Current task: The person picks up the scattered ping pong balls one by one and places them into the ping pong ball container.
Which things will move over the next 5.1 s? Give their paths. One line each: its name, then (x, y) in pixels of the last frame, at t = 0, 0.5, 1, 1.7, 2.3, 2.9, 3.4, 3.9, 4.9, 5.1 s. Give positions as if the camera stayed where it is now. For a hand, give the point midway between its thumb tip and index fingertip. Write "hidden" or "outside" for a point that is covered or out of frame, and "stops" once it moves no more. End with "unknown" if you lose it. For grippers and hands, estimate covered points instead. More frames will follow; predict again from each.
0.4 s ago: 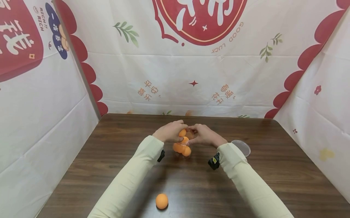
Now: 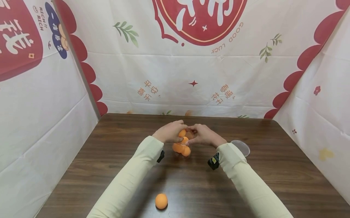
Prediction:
orange ping pong ball: (161, 201) (161, 201) (161, 201) (161, 201) (161, 201) (161, 201) (163, 204) (167, 196) (181, 150) (184, 142)
left hand: (191, 136) (191, 135) (191, 135) (190, 135) (185, 142) (185, 192) (176, 205) (176, 198) (192, 154) (194, 144)

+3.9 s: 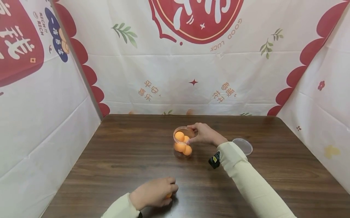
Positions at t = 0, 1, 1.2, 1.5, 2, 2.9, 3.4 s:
orange ping pong ball: (168, 195) (181, 149) (184, 141) (187, 129) (190, 128) (187, 132) hidden
left hand: (177, 198) (192, 153) (194, 143) (197, 132) (200, 131) (198, 136) (198, 136)

